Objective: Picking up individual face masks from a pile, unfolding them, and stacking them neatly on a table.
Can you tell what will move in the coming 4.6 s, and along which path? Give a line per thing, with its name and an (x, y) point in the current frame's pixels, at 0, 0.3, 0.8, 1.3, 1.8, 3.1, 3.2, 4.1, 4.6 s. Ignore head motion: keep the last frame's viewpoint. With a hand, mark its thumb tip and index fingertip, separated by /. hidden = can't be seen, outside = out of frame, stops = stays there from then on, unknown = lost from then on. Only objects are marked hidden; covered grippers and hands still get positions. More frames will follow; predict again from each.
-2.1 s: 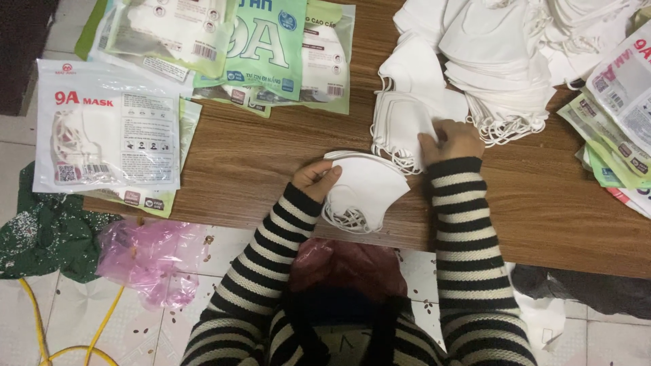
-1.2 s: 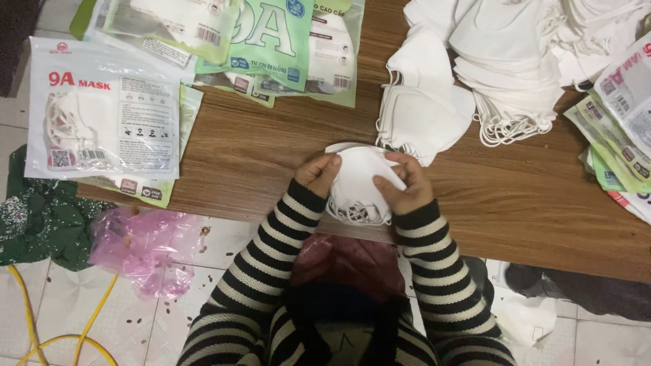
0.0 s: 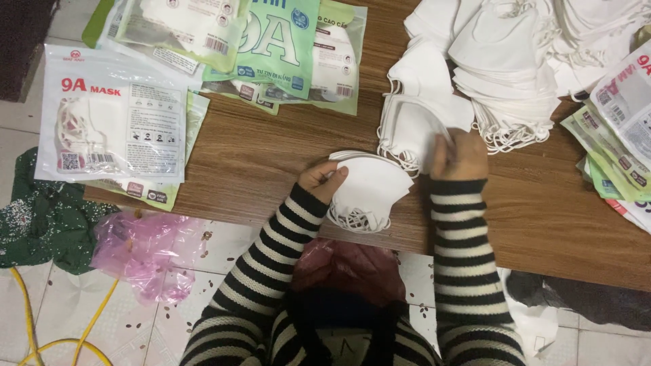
stack of white face masks: (368, 189) (355, 190) (364, 190) stops
white face mask: (419, 130) (409, 169) (366, 189) (369, 188) (368, 188) hidden hidden hidden hidden
white face mask: hidden hidden (423, 128) (416, 126) (429, 138) (364, 189) (365, 188) (362, 189) hidden
white face mask: hidden hidden hidden hidden hidden (406, 124) (410, 123) (428, 143) (365, 188)
right hand: (434, 138)/(449, 132) (428, 158)/(440, 153) (384, 176)/(391, 170) (418, 142)/(455, 113) (448, 140)/(460, 137) (420, 142)/(434, 131) (417, 143)/(448, 116) (458, 154)/(464, 155) (393, 181)/(400, 179)

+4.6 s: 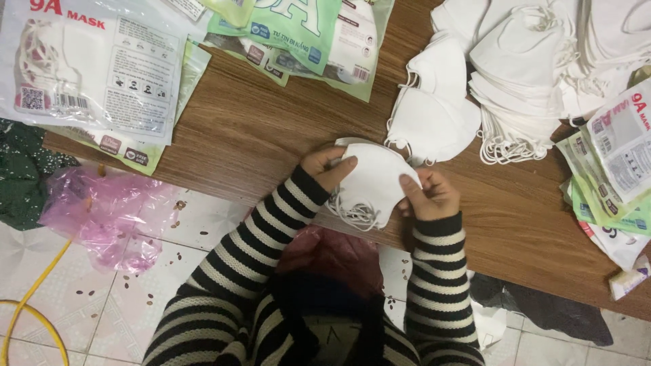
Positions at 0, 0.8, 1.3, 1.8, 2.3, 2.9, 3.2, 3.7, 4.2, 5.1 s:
stack of white face masks: (372, 182) (375, 179) (385, 188) (370, 180) (307, 148) (383, 186) stops
small stack of white face masks: hidden hidden (350, 149) (361, 164) (370, 178) (486, 170) (481, 167) stops
white face mask: (431, 126) (434, 122) (411, 187) (371, 178) hidden hidden hidden hidden hidden hidden
white face mask: hidden hidden hidden hidden hidden (496, 167) (492, 164) (398, 188) (385, 186) (385, 188)
left hand: (361, 160)/(361, 156) (357, 157)/(358, 151) (372, 163)/(379, 154) (349, 156)/(342, 142) (299, 139)/(290, 119) (366, 163)/(367, 145) (367, 166)/(370, 149) (364, 157)/(366, 145) (362, 163)/(362, 144) (366, 165)/(366, 150)
right hand: (403, 178)/(409, 176) (460, 131)/(463, 133) (437, 179)/(446, 175) (426, 181)/(426, 175) (365, 185)/(396, 149) (485, 171)/(535, 159) (498, 173)/(517, 173) (410, 184)/(427, 180) (467, 168)/(481, 167) (493, 169)/(516, 163)

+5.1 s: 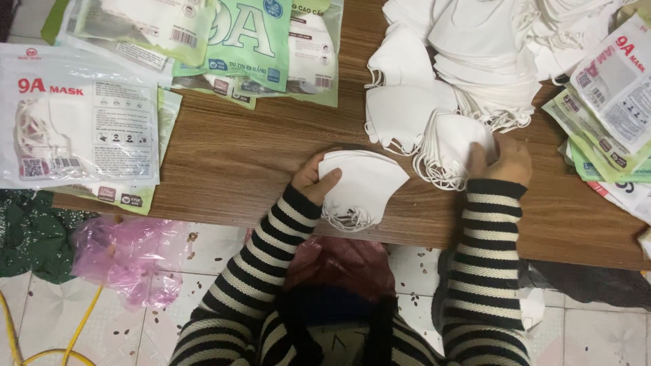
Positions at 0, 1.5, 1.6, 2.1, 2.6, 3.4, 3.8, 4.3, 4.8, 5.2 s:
white face mask: hidden (460, 143) (459, 142) (464, 146) (371, 188) hidden hidden hidden hidden hidden
white face mask: hidden hidden hidden hidden hidden (457, 142) (456, 143) (453, 141) (434, 162) (359, 192)
left hand: (339, 168)/(338, 153) (341, 167)/(339, 152) (340, 169)/(338, 155) (339, 170)/(343, 156) (334, 162)/(340, 153) (346, 181)/(336, 145) (340, 179)/(333, 142) (343, 184)/(352, 171) (342, 178)/(349, 165) (342, 164)/(349, 173)
right hand: (473, 146)/(495, 136) (455, 153)/(496, 132) (457, 150)/(493, 131) (497, 144)/(504, 143) (398, 165)/(402, 157) (395, 164)/(403, 158) (456, 151)/(493, 134) (470, 149)/(489, 138) (469, 149)/(481, 147) (380, 169)/(386, 161)

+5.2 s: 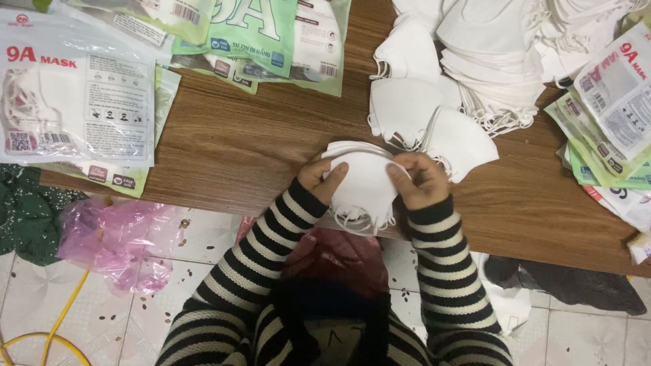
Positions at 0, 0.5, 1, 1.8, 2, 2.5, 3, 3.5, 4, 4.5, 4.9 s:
stack of white face masks: (363, 185) (367, 186) (367, 183) (366, 183) (366, 182) (354, 187) (363, 186) (360, 205) (369, 188) (368, 202) (383, 198)
white face mask: (464, 141) (458, 141) (454, 142) (450, 146) (450, 145) (391, 182) (372, 186) hidden hidden hidden hidden
left hand: (349, 155)/(355, 166) (356, 155)/(357, 170) (355, 150)/(358, 164) (354, 150)/(359, 158) (353, 153)/(360, 159) (349, 158)/(353, 176) (345, 162)/(350, 154) (321, 160)/(335, 143) (327, 186)/(327, 139) (321, 182)/(334, 142) (313, 151)/(319, 133)
right hand: (385, 163)/(393, 155) (459, 150)/(497, 133) (471, 146)/(489, 141) (470, 149)/(481, 147) (474, 148)/(481, 143) (413, 161)/(420, 153) (409, 188)/(398, 166) (371, 213)/(375, 193) (365, 206)/(363, 189) (377, 199)/(372, 183) (403, 185)/(392, 168)

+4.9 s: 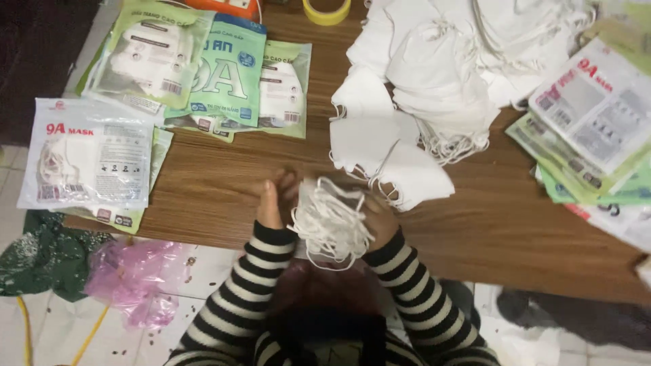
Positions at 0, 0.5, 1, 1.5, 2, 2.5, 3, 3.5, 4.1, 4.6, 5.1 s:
stack of white face masks: (332, 221) (324, 208) (318, 205) (296, 228) (294, 231) (285, 231) (292, 233) stops
left hand: (265, 182)/(281, 167) (315, 211)/(313, 191) (283, 203)/(288, 173) (283, 174)/(315, 189) (285, 174)/(311, 190) (300, 175)/(318, 184) (298, 176)/(316, 188) (291, 181)/(305, 188) (292, 179)/(312, 189) (288, 179)/(309, 190) (293, 175)/(312, 186)
right hand: (348, 207)/(340, 193) (347, 260)/(349, 194) (332, 210)/(342, 191) (275, 253)/(285, 212) (273, 236)/(278, 208) (275, 242)/(273, 234) (285, 230)/(281, 213) (278, 242)/(281, 221) (284, 239)/(286, 213) (269, 243)/(274, 217) (290, 230)/(290, 205)

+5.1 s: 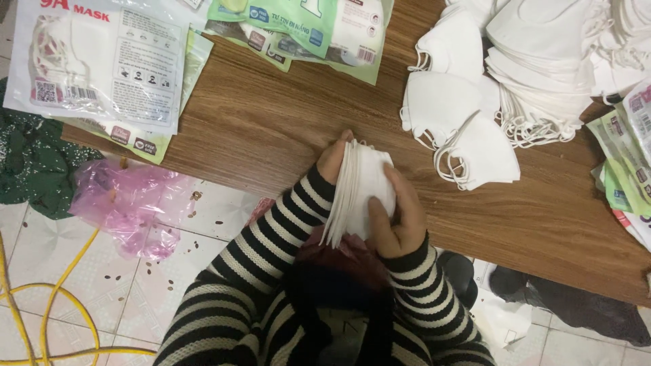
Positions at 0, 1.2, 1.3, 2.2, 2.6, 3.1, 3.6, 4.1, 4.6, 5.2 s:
stack of white face masks: (360, 190) (362, 190) (362, 190) (362, 190) (362, 190) (364, 190) (363, 189) (364, 189) (375, 186) (422, 138)
left hand: (360, 125)/(368, 140) (353, 135)/(370, 140) (353, 135)/(371, 141) (352, 136)/(363, 148) (351, 136)/(364, 146) (349, 137)/(366, 144) (352, 130)/(372, 146) (352, 134)/(364, 151) (361, 134)/(368, 148) (350, 179)/(391, 163)
right hand: (378, 195)/(389, 167) (364, 211)/(372, 178) (362, 206)/(373, 177) (359, 216)/(372, 181) (367, 208)/(373, 181) (378, 200)/(375, 178) (359, 208)/(371, 179) (353, 217)/(364, 186) (376, 203)/(393, 174) (433, 148)/(434, 130)

